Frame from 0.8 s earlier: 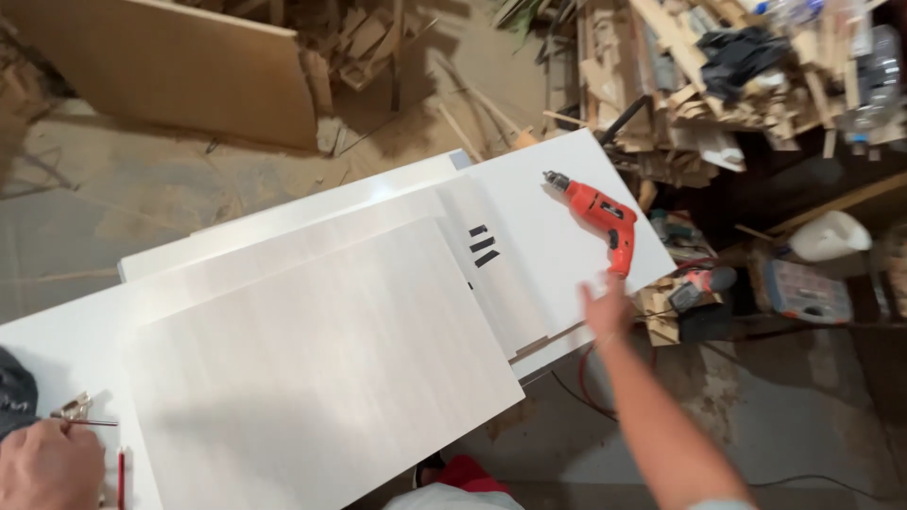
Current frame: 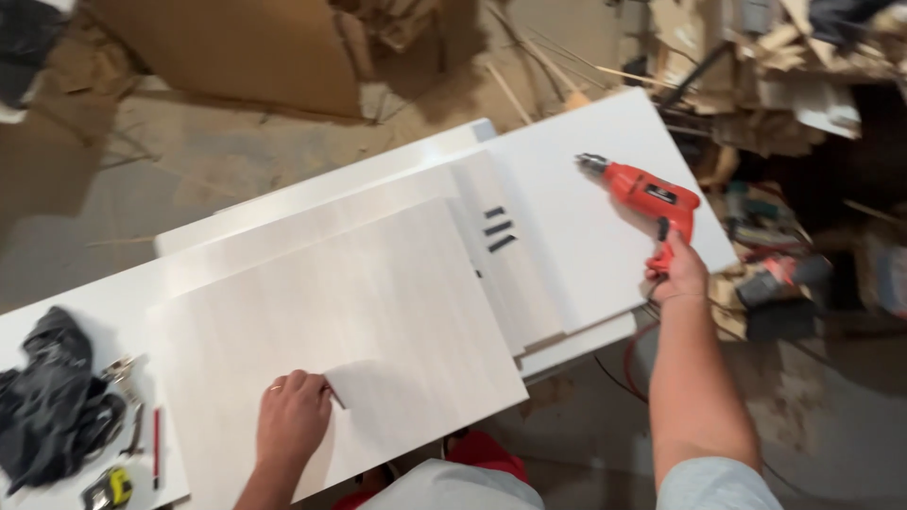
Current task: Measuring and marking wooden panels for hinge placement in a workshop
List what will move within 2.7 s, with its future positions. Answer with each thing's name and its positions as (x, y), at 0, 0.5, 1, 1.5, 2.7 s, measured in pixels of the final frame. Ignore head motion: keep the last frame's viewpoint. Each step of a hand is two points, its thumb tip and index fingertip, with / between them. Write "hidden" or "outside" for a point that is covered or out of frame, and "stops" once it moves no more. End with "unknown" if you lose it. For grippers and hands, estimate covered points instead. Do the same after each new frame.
orange electric drill: (652, 197) (681, 352) outside outside outside
left hand: (326, 391)/(324, 387) (348, 418)/(343, 406) outside outside outside
right hand: (675, 228)/(666, 248) (700, 410)/(691, 416) outside outside outside

